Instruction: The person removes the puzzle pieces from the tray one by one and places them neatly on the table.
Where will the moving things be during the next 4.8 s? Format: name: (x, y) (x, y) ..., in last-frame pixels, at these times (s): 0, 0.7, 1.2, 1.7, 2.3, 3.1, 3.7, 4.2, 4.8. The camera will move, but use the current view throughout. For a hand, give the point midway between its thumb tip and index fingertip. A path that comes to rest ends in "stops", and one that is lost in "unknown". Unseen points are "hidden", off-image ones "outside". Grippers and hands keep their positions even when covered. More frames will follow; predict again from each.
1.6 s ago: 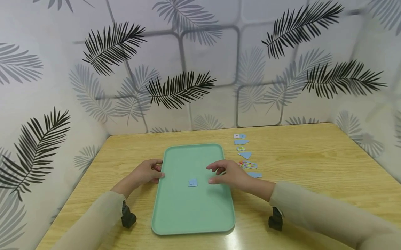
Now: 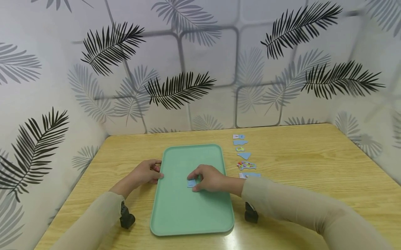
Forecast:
small light blue puzzle piece: (192, 183) (193, 182) (201, 180) (218, 179) (240, 184) (250, 195) (251, 198) stops
right hand: (192, 180) (193, 179) (200, 177) (216, 176) (235, 180) (245, 190) (246, 192) stops

